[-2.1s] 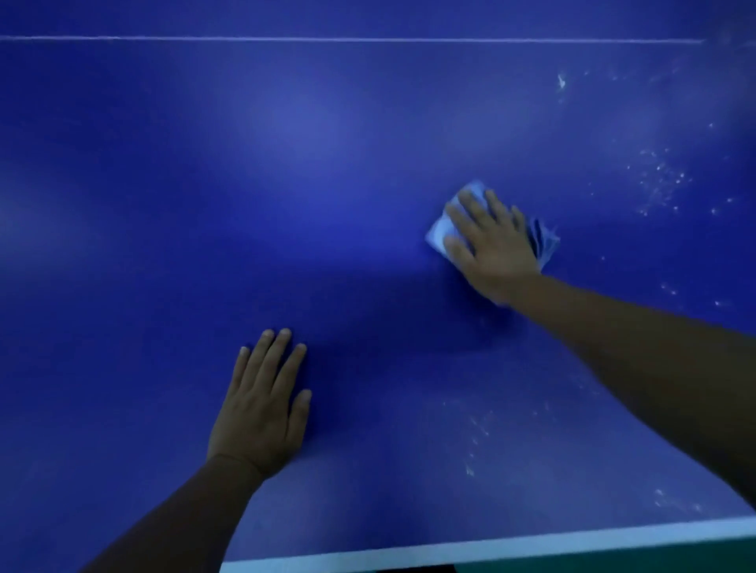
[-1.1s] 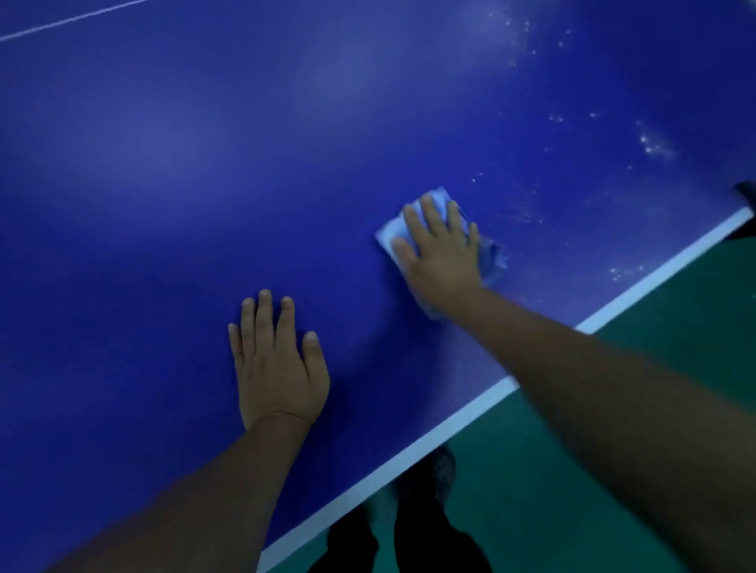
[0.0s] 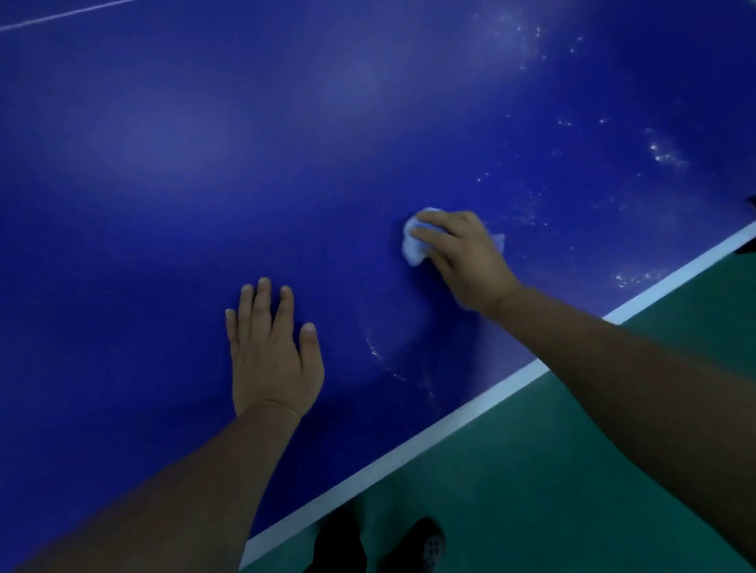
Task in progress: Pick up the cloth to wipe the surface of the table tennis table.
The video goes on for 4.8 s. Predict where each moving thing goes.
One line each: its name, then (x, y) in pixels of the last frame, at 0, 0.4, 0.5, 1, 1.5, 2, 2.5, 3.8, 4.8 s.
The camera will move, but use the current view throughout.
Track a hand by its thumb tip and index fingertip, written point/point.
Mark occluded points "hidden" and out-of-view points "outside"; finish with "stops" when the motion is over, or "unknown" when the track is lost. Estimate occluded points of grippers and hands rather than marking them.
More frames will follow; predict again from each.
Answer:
light blue cloth: (446, 240) (411, 358) (418, 343) (437, 390) (472, 401) (451, 322) (478, 259) (468, 385) (490, 257)
right hand: (441, 248)/(424, 233) (405, 378)/(375, 380) (407, 360)/(392, 365) (457, 443)/(417, 420) (470, 418)/(442, 418) (442, 303)/(446, 310) (448, 242)/(463, 214) (446, 395)/(424, 383) (477, 260)/(467, 223)

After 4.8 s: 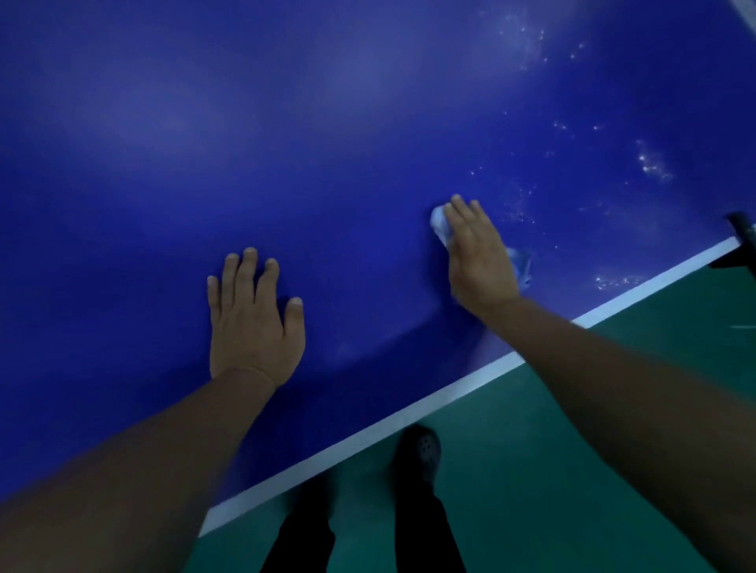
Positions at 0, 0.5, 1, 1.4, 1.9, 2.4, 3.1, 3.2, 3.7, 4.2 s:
light blue cloth: (477, 248) (378, 318) (507, 291) (556, 280) (637, 270) (640, 264) (521, 217) (502, 235) (431, 218) (476, 148)
left hand: (290, 295)/(267, 259) (250, 456)/(227, 425) (342, 378)/(316, 346) (444, 350)/(418, 313) (446, 346)/(421, 319) (441, 347)/(415, 320) (435, 348)/(400, 334) (434, 348)/(400, 335) (432, 346)/(395, 336) (443, 343)/(407, 332)
right hand: (464, 251)/(457, 213) (378, 334)/(333, 334) (499, 299)/(463, 275) (549, 291)/(524, 252) (626, 272)/(625, 232) (613, 252)/(619, 229) (493, 214)/(489, 184) (480, 244)/(463, 216) (405, 235)/(384, 208) (451, 142)/(448, 112)

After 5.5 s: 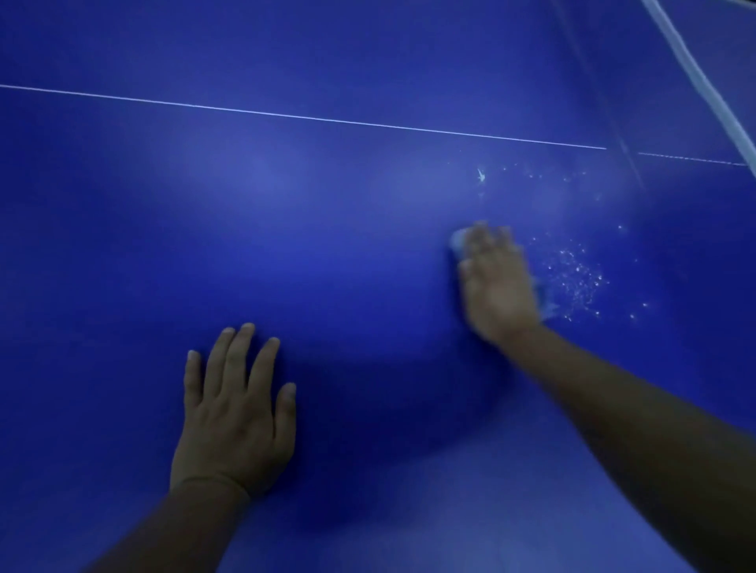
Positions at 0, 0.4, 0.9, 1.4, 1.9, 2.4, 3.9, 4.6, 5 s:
light blue cloth: (499, 276) (445, 309) (503, 264) (354, 209) (425, 215) (397, 183) (557, 208) (612, 406) (548, 296)
left hand: (285, 385)/(265, 346) (289, 387)/(269, 348) (306, 304)/(270, 273) (309, 304)/(278, 276) (309, 304)/(280, 276) (305, 301)/(279, 274) (312, 297)/(279, 275) (437, 414)/(399, 376) (436, 393)/(414, 358)
right hand: (470, 266)/(473, 240) (409, 308)/(405, 277) (475, 256)/(474, 232) (316, 203)/(314, 174) (397, 205)/(401, 184) (368, 162)/(379, 135) (533, 206)/(520, 192) (577, 416)/(546, 386) (520, 276)/(512, 252)

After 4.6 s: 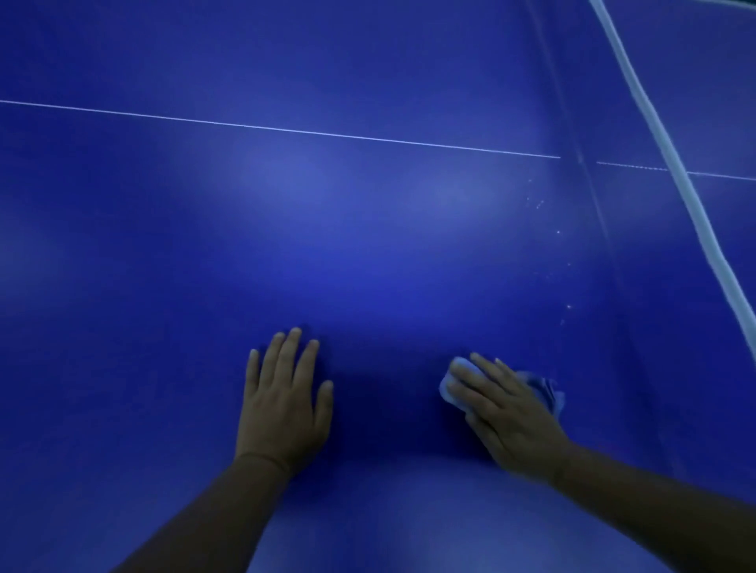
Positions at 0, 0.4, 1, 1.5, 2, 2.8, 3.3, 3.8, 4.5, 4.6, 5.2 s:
light blue cloth: (500, 395) (462, 292) (475, 237) (503, 217) (479, 200) (416, 248) (498, 327) (498, 459) outside outside outside
left hand: (325, 382)/(308, 351) (335, 367)/(329, 337) (337, 371)/(328, 340) (338, 359)/(325, 339) (336, 361)/(325, 339) (325, 362)/(311, 329) (329, 369)/(317, 344) (324, 560)/(332, 497) (323, 560)/(330, 499) (322, 559)/(329, 498) (314, 560)/(323, 487)
right hand: (463, 399)/(448, 373) (434, 272)/(436, 251) (451, 215)/(466, 202) (482, 190)/(493, 178) (457, 176)/(466, 160) (384, 252)/(368, 227) (470, 320)/(458, 291) (467, 443)/(457, 410) outside/(394, 549) outside outside

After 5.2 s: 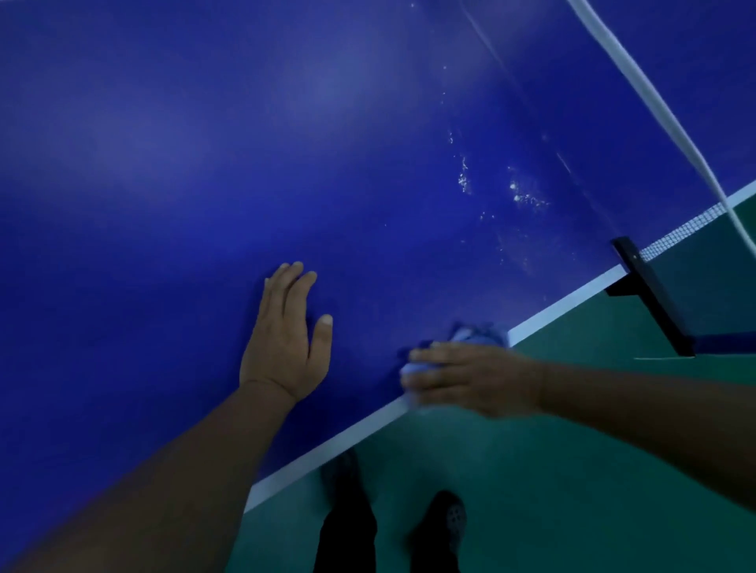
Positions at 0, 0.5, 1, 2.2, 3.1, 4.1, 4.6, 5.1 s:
light blue cloth: (456, 364) (507, 344) (412, 231) (559, 279) (454, 332) (444, 365) (467, 310) (435, 321)
right hand: (445, 385)/(402, 384) (490, 343)/(477, 306) (397, 223)/(395, 180) (557, 262)/(555, 266) (441, 343)/(422, 323) (447, 388)/(409, 376) (442, 303)/(439, 281) (422, 340)/(397, 326)

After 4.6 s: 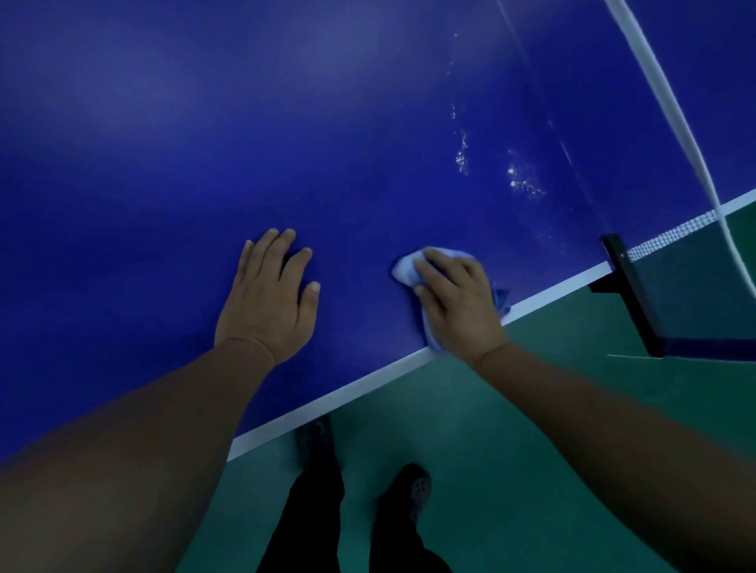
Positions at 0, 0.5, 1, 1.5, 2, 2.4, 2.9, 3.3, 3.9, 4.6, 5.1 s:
light blue cloth: (450, 293) (416, 302) (430, 192) (387, 9) outside outside outside outside outside outside outside
left hand: (311, 280)/(299, 251) (306, 274)/(291, 248) (324, 217)/(306, 209) (311, 18)/(281, 7) (306, 17)/(276, 13) (308, 27)/(280, 20) (311, 29)/(282, 23) (311, 24)/(280, 18) (312, 21)/(282, 19) (312, 19)/(280, 16) (312, 15)/(279, 11)
right hand: (425, 284)/(425, 261) (401, 320)/(378, 303) (402, 192)/(388, 172) outside outside outside outside outside outside outside outside

